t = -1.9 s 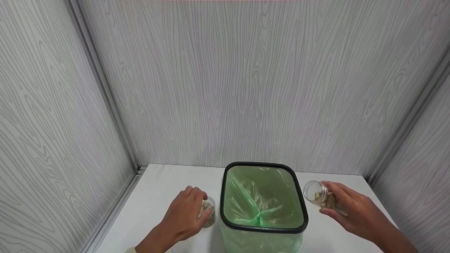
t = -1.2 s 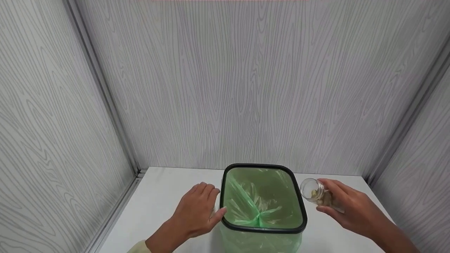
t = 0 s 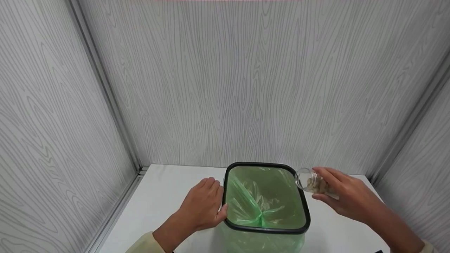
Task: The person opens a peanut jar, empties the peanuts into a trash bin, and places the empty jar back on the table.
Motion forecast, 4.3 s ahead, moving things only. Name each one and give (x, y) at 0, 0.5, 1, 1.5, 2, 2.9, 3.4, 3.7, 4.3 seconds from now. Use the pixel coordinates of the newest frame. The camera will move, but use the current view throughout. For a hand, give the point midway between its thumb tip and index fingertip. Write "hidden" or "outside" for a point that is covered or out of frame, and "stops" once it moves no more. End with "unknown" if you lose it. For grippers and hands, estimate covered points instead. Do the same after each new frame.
tall clear plastic jar: (319, 184) (316, 179) (316, 173) (314, 169) (314, 166) stops
right hand: (311, 180) (305, 176) (297, 173) (294, 172) (293, 170) stops

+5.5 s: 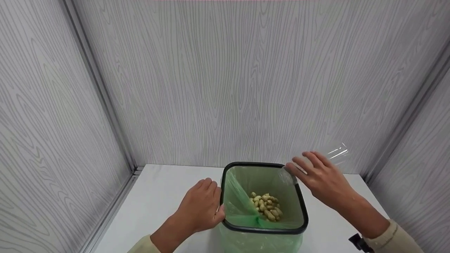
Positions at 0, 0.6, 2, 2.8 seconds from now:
tall clear plastic jar: (315, 164) (313, 163) (295, 165) (275, 176)
left hand: (216, 195) (216, 196) (235, 181) (253, 176)
right hand: (293, 166) (291, 166) (290, 161) (278, 170)

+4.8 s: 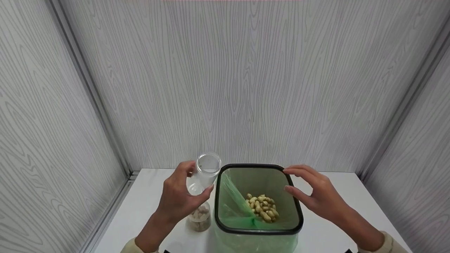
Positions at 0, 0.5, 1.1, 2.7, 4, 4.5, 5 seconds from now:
tall clear plastic jar: (202, 175) (182, 190) (169, 209) (144, 234) stops
left hand: (202, 172) (182, 190) (169, 208) (142, 230) (171, 239) (183, 227) (189, 218)
right hand: (282, 177) (290, 179) (290, 185) (293, 189) stops

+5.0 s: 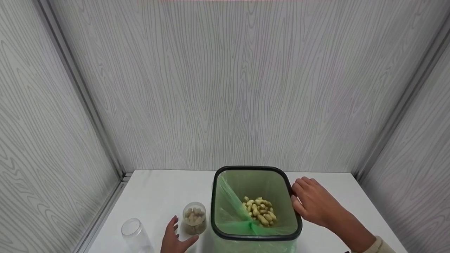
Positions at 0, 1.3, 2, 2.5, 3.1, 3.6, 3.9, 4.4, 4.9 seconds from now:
short wide clear peanut jar: (195, 219) (195, 217) (193, 214) (193, 209) (189, 203) (190, 199) (193, 195) (202, 192) hidden
wide translucent jar lid: (194, 212) (194, 211) (191, 208) (192, 201) (190, 195) (194, 191) (199, 188) (211, 186) hidden
left hand: (184, 221) (192, 212) (190, 211) (191, 203) (187, 198) (189, 193) (192, 191) (202, 186) unknown

